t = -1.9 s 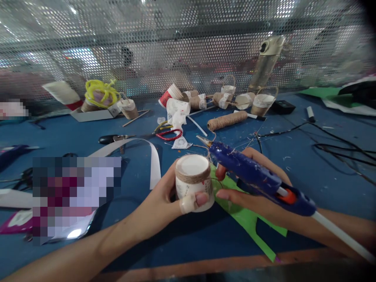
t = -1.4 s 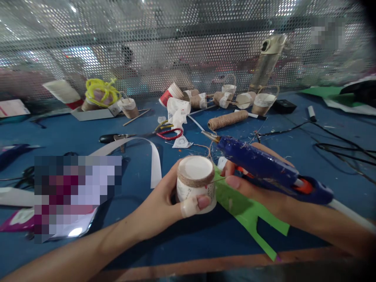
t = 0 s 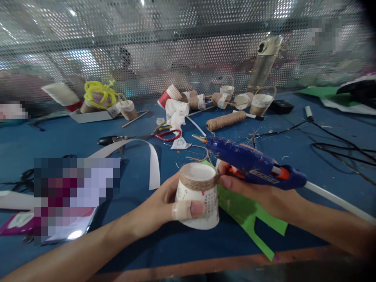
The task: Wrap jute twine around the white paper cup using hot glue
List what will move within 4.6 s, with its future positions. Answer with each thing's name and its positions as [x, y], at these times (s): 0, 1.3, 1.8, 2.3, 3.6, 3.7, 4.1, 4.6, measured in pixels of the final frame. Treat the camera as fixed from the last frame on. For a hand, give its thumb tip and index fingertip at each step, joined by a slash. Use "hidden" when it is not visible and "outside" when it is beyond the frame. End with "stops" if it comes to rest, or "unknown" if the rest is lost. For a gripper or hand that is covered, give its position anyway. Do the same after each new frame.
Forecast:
white paper cup with twine band: [198, 196] [199, 188] [202, 188] [205, 194] [209, 192] [209, 185] [208, 182] [208, 173]
blue hot glue gun: [253, 164] [247, 192] [259, 181] [263, 187] [268, 188] [267, 179] [262, 179] [257, 180]
left hand: [204, 209]/[212, 174] [198, 183]/[210, 168] [184, 161]/[207, 164] [196, 174]/[208, 168] [191, 171]/[198, 177] [189, 170]/[194, 174] [189, 166]/[189, 172] [178, 156]/[182, 183]
right hand: [213, 191]/[224, 178] [212, 220]/[218, 178] [219, 219]/[221, 158] [222, 224]/[229, 182] [224, 227]/[234, 184] [222, 221]/[230, 170] [219, 214]/[225, 163] [217, 199]/[229, 167]

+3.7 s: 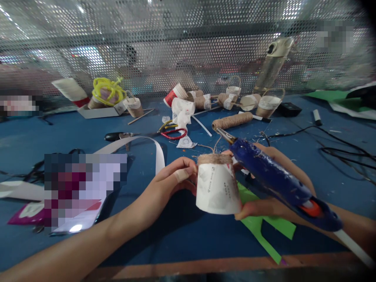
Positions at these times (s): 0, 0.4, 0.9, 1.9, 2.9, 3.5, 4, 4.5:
white paper cup with twine band: [217, 184] [216, 181] [216, 172] [204, 185] [196, 174] [188, 171] [185, 164] [188, 170]
blue hot glue gun: [279, 180] [273, 180] [267, 181] [244, 209] [266, 180] [273, 159] [281, 165] [282, 173]
left hand: [196, 169]/[201, 173] [196, 165]/[196, 171] [186, 154]/[189, 182] [221, 199]/[215, 166] [205, 173]/[207, 158] [193, 170]/[194, 148] [194, 164]/[185, 140] [198, 173]/[186, 142]
right hand: [230, 221]/[241, 170] [226, 214]/[236, 163] [224, 198]/[238, 168] [215, 202]/[230, 192] [225, 187]/[235, 173] [237, 162]/[242, 158] [238, 181]/[246, 174] [242, 174]/[261, 181]

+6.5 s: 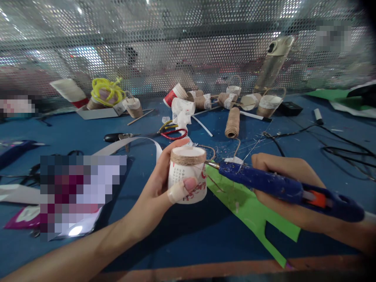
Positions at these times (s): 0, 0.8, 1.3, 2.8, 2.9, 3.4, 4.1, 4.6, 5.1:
white paper cup with twine band: [187, 175] [194, 174] [198, 178] [208, 190] [207, 190] [201, 184] [203, 184] [192, 175] [190, 173]
blue hot glue gun: [282, 189] [274, 180] [278, 174] [262, 159] [263, 159] [265, 167] [270, 173] [286, 192] [284, 191]
left hand: [192, 178]/[188, 143] [207, 179]/[192, 149] [210, 185]/[198, 153] [215, 195]/[213, 161] [214, 194]/[214, 159] [212, 187]/[206, 158] [213, 187]/[211, 166] [190, 174]/[202, 152] [195, 179]/[194, 153]
right hand: [252, 189]/[272, 192] [228, 207]/[230, 168] [231, 182]/[242, 172] [222, 185]/[235, 176] [223, 183]/[235, 175] [224, 184]/[235, 174] [228, 186]/[237, 179] [245, 193]/[263, 195] [249, 189]/[270, 193]

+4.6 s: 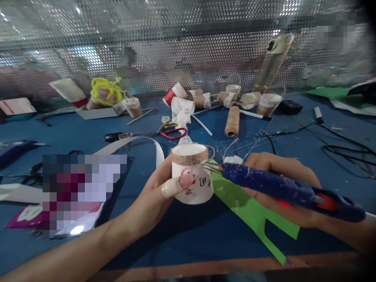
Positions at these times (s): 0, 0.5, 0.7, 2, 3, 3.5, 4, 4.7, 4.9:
white paper cup with twine band: [192, 173] [189, 171] [189, 171] [187, 172] [188, 174] [195, 177] [197, 178] [200, 183] [201, 185]
blue hot glue gun: [285, 190] [283, 189] [283, 193] [281, 189] [274, 184] [268, 172] [280, 176] [273, 161] [268, 158]
left hand: [190, 172]/[201, 151] [194, 178]/[194, 151] [198, 176]/[194, 152] [193, 176]/[194, 152] [192, 177]/[195, 154] [200, 177]/[204, 156] [208, 178]/[206, 158] [206, 183]/[210, 163] [208, 185]/[211, 164]
right hand: [244, 191]/[262, 193] [249, 187]/[269, 191] [246, 192]/[268, 193] [248, 189]/[269, 191] [248, 183]/[268, 188] [227, 187]/[230, 167] [233, 180]/[245, 170] [227, 180]/[239, 172] [228, 178]/[237, 172]

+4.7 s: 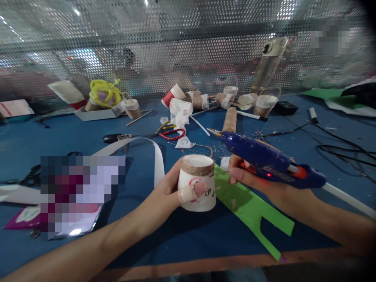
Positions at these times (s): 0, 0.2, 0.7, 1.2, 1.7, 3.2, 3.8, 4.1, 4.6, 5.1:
white paper cup with twine band: [197, 183] [198, 184] [201, 188] [202, 191] [204, 186] [192, 173] [190, 177] [189, 177] [186, 170] [186, 170]
blue hot glue gun: [267, 160] [263, 158] [256, 158] [252, 161] [253, 161] [256, 169] [249, 157] [268, 146] [268, 164] [266, 182]
left hand: [204, 182]/[207, 163] [205, 184]/[209, 164] [208, 190]/[211, 171] [208, 192]/[213, 172] [207, 186]/[213, 166] [179, 160]/[197, 152] [194, 177]/[199, 156] [195, 176]/[201, 156] [193, 168]/[194, 151] [197, 171]/[192, 149]
right hand: [224, 179]/[235, 172] [225, 177]/[233, 171] [220, 178]/[231, 176] [219, 181]/[230, 178] [218, 180]/[232, 168] [224, 187]/[222, 169] [226, 166]/[228, 160] [234, 154]/[236, 154] [232, 170]/[241, 171] [239, 185]/[257, 189]

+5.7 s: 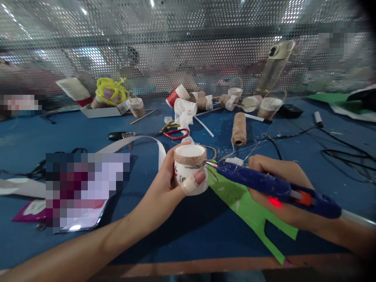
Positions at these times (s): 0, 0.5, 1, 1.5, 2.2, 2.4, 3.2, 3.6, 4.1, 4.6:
white paper cup with twine band: [191, 169] [192, 171] [190, 173] [192, 173] [192, 172] [195, 172] [196, 174] [196, 175] [197, 175] [199, 178]
blue hot glue gun: [270, 186] [273, 192] [273, 179] [275, 187] [276, 163] [266, 164] [275, 160] [278, 157] [276, 155] [260, 154]
left hand: [205, 171]/[194, 147] [206, 173]/[196, 147] [197, 171]/[199, 151] [202, 174]/[203, 154] [200, 173]/[198, 152] [209, 175]/[201, 152] [214, 175]/[201, 154] [213, 175]/[202, 155] [212, 177]/[202, 154] [207, 179]/[206, 157]
right hand: [247, 187]/[266, 190] [245, 195]/[266, 193] [248, 184]/[266, 190] [248, 189]/[266, 193] [240, 173]/[250, 175] [230, 183]/[232, 169] [231, 177]/[243, 165] [233, 170]/[238, 165] [234, 166]/[243, 164] [229, 166]/[234, 170]

